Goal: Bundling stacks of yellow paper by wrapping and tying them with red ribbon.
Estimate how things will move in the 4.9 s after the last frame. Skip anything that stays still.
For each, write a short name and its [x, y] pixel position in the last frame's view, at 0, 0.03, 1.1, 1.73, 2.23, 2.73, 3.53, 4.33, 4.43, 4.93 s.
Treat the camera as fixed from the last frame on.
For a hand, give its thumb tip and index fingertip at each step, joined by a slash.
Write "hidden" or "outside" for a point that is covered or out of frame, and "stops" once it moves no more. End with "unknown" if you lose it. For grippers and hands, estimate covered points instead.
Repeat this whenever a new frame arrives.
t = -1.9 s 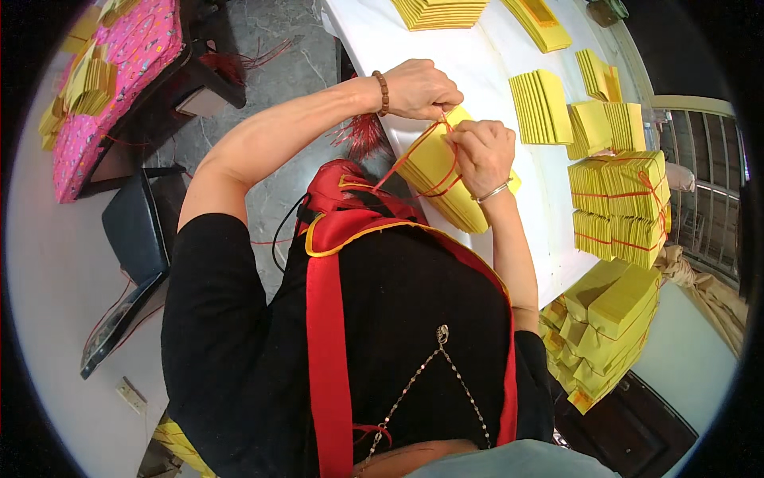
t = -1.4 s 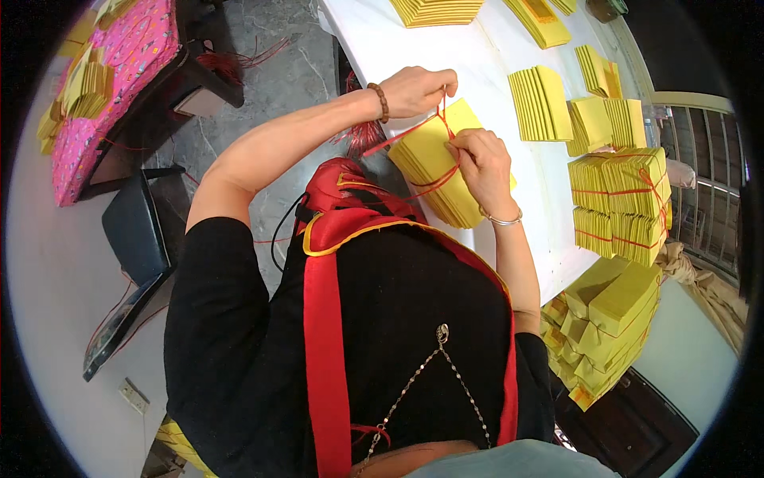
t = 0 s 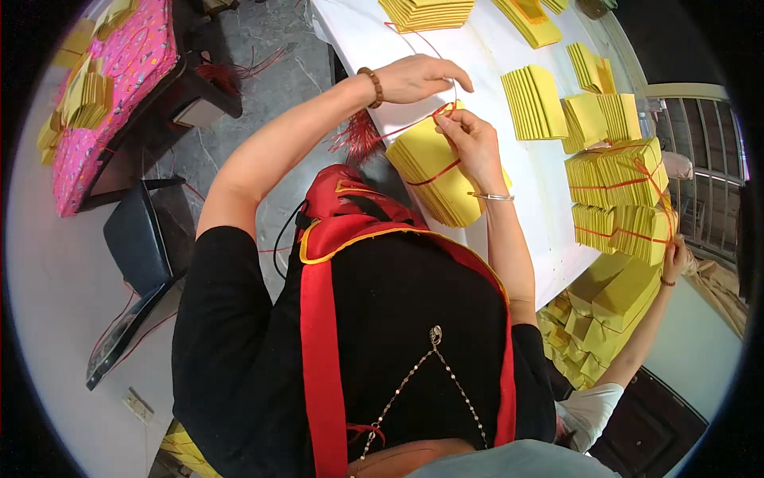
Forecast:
left hand: [447, 95]/[466, 94] [447, 94]/[466, 94] [445, 90]/[448, 91] [436, 109]/[444, 109] [430, 122]/[427, 118] [448, 110]/[456, 111] [441, 114]/[450, 112] [439, 109]/[444, 110] [441, 103]/[442, 100] [443, 95]/[448, 94]
right hand: [442, 120]/[440, 122] [441, 120]/[440, 123] [447, 120]/[446, 124] [456, 112]/[452, 113] [446, 120]/[449, 117] [451, 123]/[450, 117] [453, 120]/[457, 117] stops

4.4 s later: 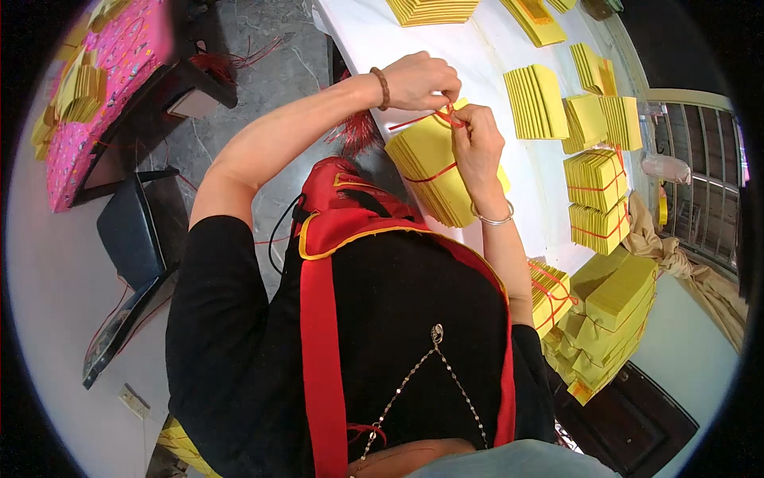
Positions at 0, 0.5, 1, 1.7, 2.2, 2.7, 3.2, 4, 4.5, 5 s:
tied bundle of yellow paper: [437, 168] [437, 166] [440, 167] [442, 164] [441, 162] [457, 165] [449, 165] [487, 165] [485, 171] [483, 165]
red ribbon: [449, 116] [450, 114] [451, 117] [450, 127] [449, 135] [442, 144] [438, 142] [446, 164] [440, 158] [442, 150]
left hand: [445, 100]/[446, 97] [446, 92]/[452, 91] [447, 91]/[450, 90] [446, 81]/[453, 82] [427, 85]/[438, 81] [450, 129]/[451, 79] [415, 94]/[427, 115] [474, 89]/[483, 101] [517, 131]/[519, 118] [483, 99]/[489, 119]
right hand: [458, 119]/[460, 117] [457, 119]/[460, 118] [458, 121]/[460, 117] [458, 142]/[462, 140] [456, 143]/[460, 142] [484, 199]/[499, 195] [483, 201]/[478, 179] [522, 212]/[537, 216] [536, 206]/[528, 195] [515, 213]/[519, 196]

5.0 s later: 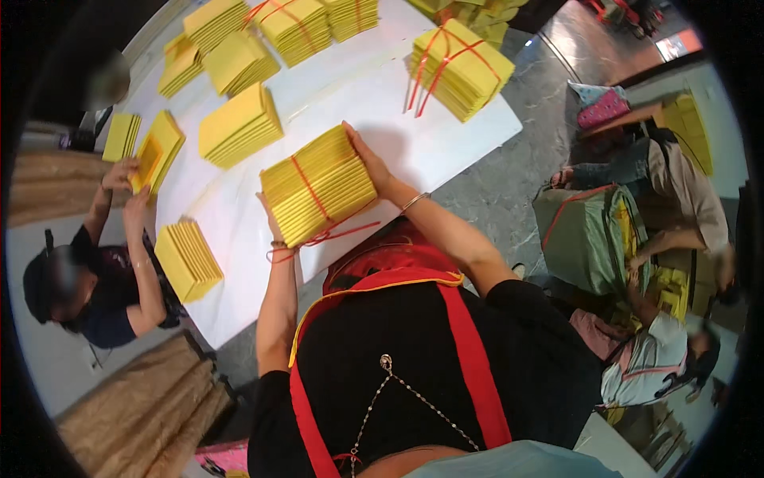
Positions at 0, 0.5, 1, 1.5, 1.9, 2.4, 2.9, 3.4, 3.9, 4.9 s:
tied bundle of yellow paper: [319, 184] [370, 152] [401, 91] [416, 86] stops
red ribbon: [318, 233] [338, 148] [382, 71] [397, 67] [408, 59] stops
left hand: [257, 194]/[274, 174] [293, 106]/[326, 117] [321, 78]/[354, 85] [347, 67]/[379, 67] [374, 96]/[384, 97] [232, 134]/[231, 126] [206, 263]/[203, 257] [215, 235]/[213, 228] [210, 92]/[199, 91] [213, 64]/[227, 65]
right hand: [358, 133]/[339, 126] [432, 121]/[389, 134] [459, 105]/[444, 125] [476, 104]/[467, 102] [487, 93]/[472, 92] [426, 173]/[419, 171] [337, 194]/[331, 193] [318, 203]/[315, 202] [296, 75]/[295, 76] [236, 58]/[253, 59]

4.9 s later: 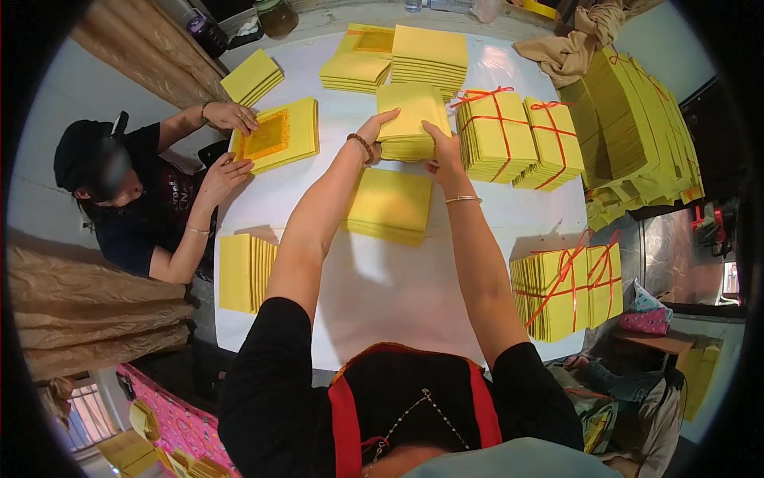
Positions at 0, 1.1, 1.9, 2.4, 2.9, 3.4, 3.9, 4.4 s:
stack of folded yellow paper: [412, 121] [395, 295] [393, 290] [389, 302] [389, 308] [391, 313] [391, 304] [396, 303]
left hand: [400, 109]/[408, 117] [373, 316]/[395, 277] [376, 327]/[340, 268] [370, 284]/[371, 265] [357, 256]/[360, 263] [357, 270]/[361, 273] [333, 304]/[346, 254] [373, 333]/[345, 275]
right hand: [425, 123]/[434, 132] [412, 331]/[433, 255] [413, 322]/[436, 249] [417, 313]/[420, 275] [425, 326]/[414, 304] [428, 329]/[413, 309] [417, 321]/[431, 265] [417, 326]/[429, 269]

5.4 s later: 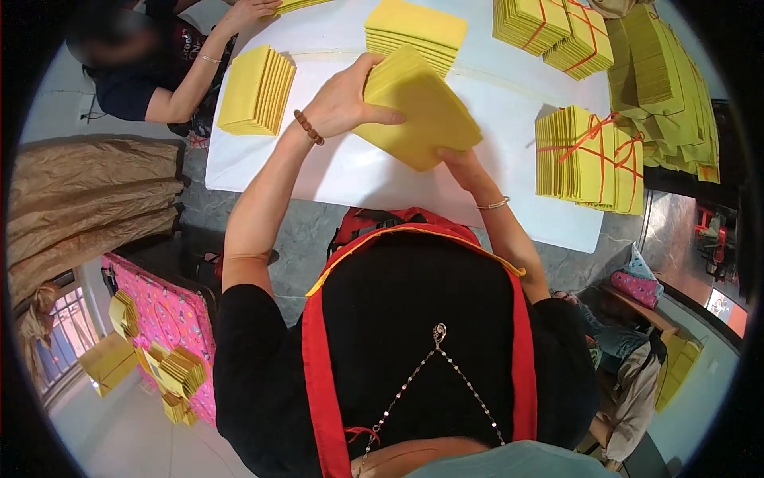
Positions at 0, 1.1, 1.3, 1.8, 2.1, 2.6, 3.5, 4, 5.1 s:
stack of folded yellow paper: [418, 110] [397, 111] [399, 111] [399, 109] [396, 110] [397, 111] [396, 113] [396, 111] [394, 129]
left hand: [404, 114]/[386, 65] [317, 93]/[344, 66] [335, 123]/[333, 81] [335, 89]/[341, 70] [352, 89]/[359, 75] [350, 99]/[354, 81] [351, 118]/[352, 87] [371, 163]/[350, 84] [367, 154]/[363, 156]
right hand: [433, 152]/[440, 110] [406, 152]/[424, 89] [406, 150]/[424, 88] [408, 149]/[421, 97] [406, 149]/[421, 95] [407, 150]/[421, 93] [406, 149]/[419, 93] [405, 146]/[419, 87] [391, 122]/[377, 109]

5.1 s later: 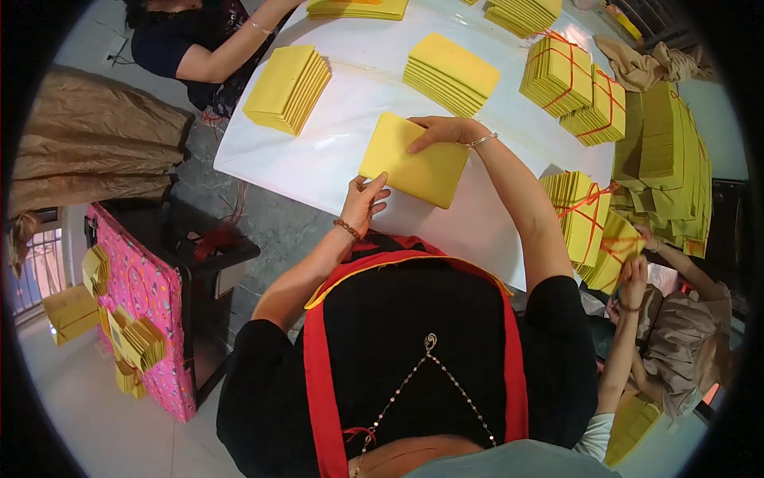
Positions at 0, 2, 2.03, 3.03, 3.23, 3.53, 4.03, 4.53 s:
stack of folded yellow paper: [450, 75] [437, 90] [437, 90] [434, 95] [433, 101] [437, 96] [445, 82] [449, 128]
left hand: [380, 176]/[375, 176] [408, 96]/[412, 71] [408, 99]/[413, 74] [402, 123]/[404, 70] [403, 125]/[399, 69] [409, 119]/[405, 74] [413, 105]/[405, 67] [361, 62]/[398, 63]
right hand: [411, 152]/[399, 135] [454, 115]/[465, 95] [453, 117]/[467, 94] [452, 135]/[494, 82] [449, 138]/[479, 84] [448, 132]/[478, 82] [455, 111]/[463, 80] [472, 91]/[451, 82]

